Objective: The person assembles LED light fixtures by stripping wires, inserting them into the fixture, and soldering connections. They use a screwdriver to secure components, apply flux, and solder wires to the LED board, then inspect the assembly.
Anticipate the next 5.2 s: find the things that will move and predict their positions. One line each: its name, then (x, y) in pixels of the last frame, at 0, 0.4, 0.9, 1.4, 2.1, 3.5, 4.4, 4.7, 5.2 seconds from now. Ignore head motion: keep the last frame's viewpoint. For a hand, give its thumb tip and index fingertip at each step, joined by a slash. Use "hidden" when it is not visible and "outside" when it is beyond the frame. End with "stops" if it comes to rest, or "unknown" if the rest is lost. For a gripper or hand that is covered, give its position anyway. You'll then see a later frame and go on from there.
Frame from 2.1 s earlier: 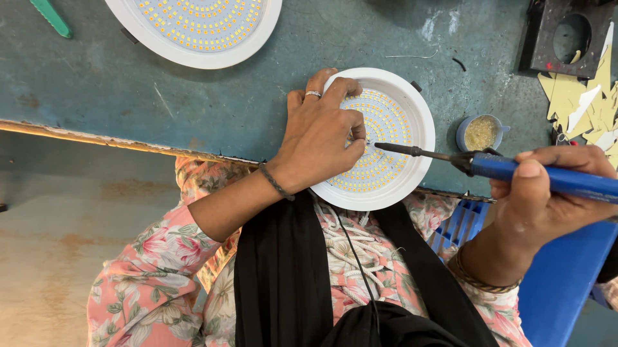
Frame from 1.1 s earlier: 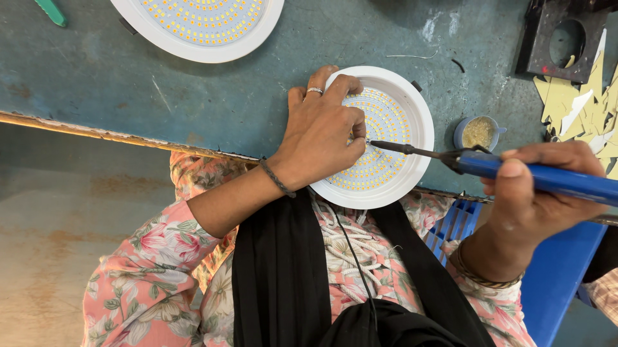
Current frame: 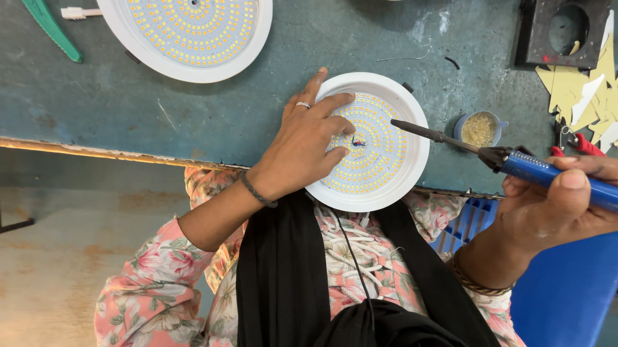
blue-handled soldering iron: (514, 164) (514, 165) (514, 166) (503, 170) (504, 168) (497, 168) (504, 158) (517, 160) (558, 315)
left hand: (344, 151)/(348, 136) (344, 157)/(349, 155) (349, 152)/(348, 150) (352, 149)/(347, 149) (354, 147)/(352, 145) (356, 146)/(353, 145) (357, 143)/(355, 144) (359, 143)/(357, 142) (341, 102)/(351, 77)
right hand: (580, 170)/(573, 167) (580, 177)/(562, 172) (582, 181)/(564, 174) (559, 176)/(559, 174) (544, 167)/(559, 166) (509, 158)/(522, 162) (533, 140)/(544, 153) (570, 154)/(569, 158) outside

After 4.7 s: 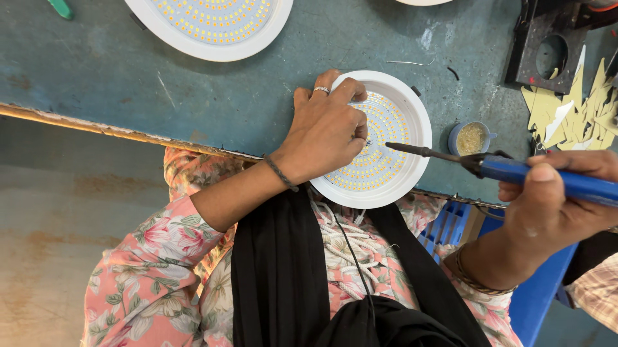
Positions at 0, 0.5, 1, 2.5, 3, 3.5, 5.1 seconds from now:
round white LED light fixture: (366, 141) (368, 147) outside hidden hidden hidden hidden
round white LED light fixture: (210, 10) (210, 10) (210, 10) hidden (278, 56) (313, 89) (302, 131)
blue-handled soldering iron: (504, 170) (537, 326) outside hidden (569, 226) (390, 129) outside
left hand: (358, 142)/(356, 141) (350, 99)/(360, 75) outside unknown
right hand: (553, 167)/(548, 171) outside/(591, 264) outside (568, 201)/(555, 193) (537, 208)/(559, 191) (364, 77)/(383, 50) (606, 186)/(574, 163)

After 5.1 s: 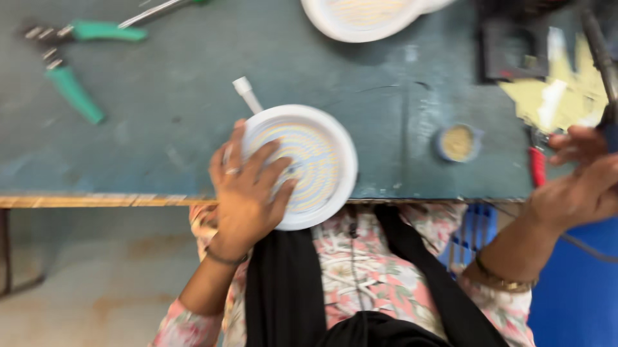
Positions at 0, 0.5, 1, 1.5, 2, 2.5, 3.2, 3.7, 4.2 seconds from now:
round white LED light fixture: (295, 167) (295, 166) (309, 156) (381, 135) (381, 137) (369, 143) (304, 146) (304, 147) (309, 153)
blue-handled soldering iron: (609, 106) (610, 94) (612, 77) (614, 54) (614, 54) (614, 54) hidden hidden hidden
left hand: (290, 179)/(285, 162) (295, 235)/(282, 178) (284, 201)/(300, 188) (331, 206)/(349, 189) (335, 214)/(348, 194) (329, 216)/(342, 192) (302, 200)/(286, 166) (307, 201)/(305, 190) (312, 208)/(307, 210)

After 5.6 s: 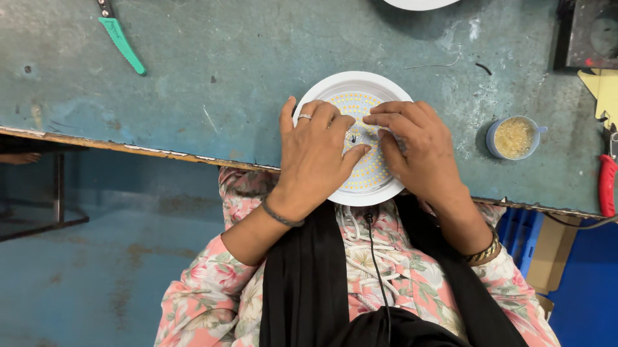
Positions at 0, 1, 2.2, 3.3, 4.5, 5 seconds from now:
left hand: (365, 150)/(353, 124) (354, 140)/(350, 130) (360, 146)/(360, 140) (348, 150)/(340, 147) stops
right hand: (385, 134)/(370, 121) (388, 141)/(375, 125) (395, 147)/(377, 131) (400, 155)/(427, 114) (398, 155)/(424, 120) (398, 157)/(423, 117)

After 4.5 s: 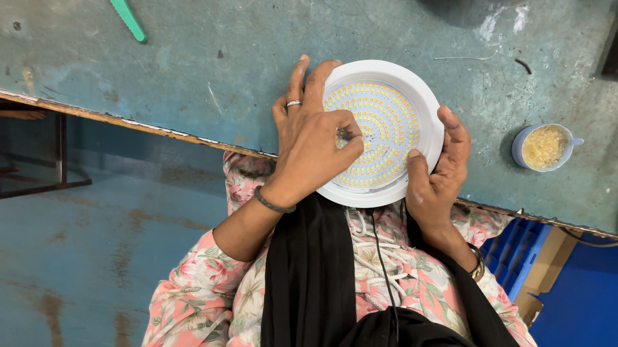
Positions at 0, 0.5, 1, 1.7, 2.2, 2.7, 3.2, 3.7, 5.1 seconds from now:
round white LED light fixture: (371, 134) (371, 133) (369, 134) (357, 138) (378, 135) (385, 134) stops
small blue cup of flux: (543, 147) (543, 147) (543, 147) (543, 147) (490, 162) (411, 139) (410, 137) (408, 137) (411, 145)
left hand: (356, 143)/(350, 141) (355, 142)/(349, 139) (354, 141)/(350, 138) (348, 143)/(347, 137) (365, 141)/(360, 139) (375, 140)/(368, 136) (378, 140)/(370, 134) stops
right hand: (412, 152)/(445, 117) (412, 153)/(445, 113) (409, 156)/(450, 114) (490, 167)/(599, 142) (462, 188)/(616, 166) (412, 164)/(470, 94) (413, 159)/(470, 94) (413, 159)/(466, 93) (426, 160)/(456, 72)

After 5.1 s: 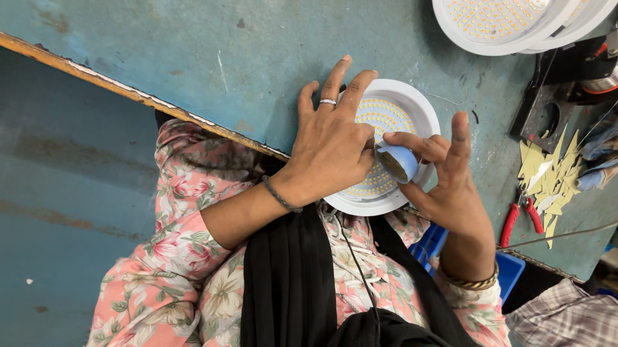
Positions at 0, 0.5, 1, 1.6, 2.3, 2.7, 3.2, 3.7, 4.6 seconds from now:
round white LED light fixture: (374, 147) (374, 147) (372, 147) (374, 148) (374, 149) (370, 148) (363, 146) stops
small blue cup of flux: (396, 162) (411, 156) (449, 158) (398, 159) (416, 162) (473, 160) stops
left hand: (365, 151)/(359, 144) (364, 150)/(359, 146) (364, 152)/(358, 148) (361, 157)/(363, 150) (366, 154)/(364, 152) (361, 154)/(356, 151) (353, 151)/(347, 150) (350, 152)/(343, 150) (349, 152)/(341, 149)
right hand: (399, 177)/(464, 112) (400, 181)/(504, 115) (420, 181)/(551, 149) (379, 179)/(492, 142) (406, 183)/(507, 148) (443, 175)/(568, 178) (447, 171)/(528, 173) (443, 172)/(521, 175) (443, 170)/(523, 175)

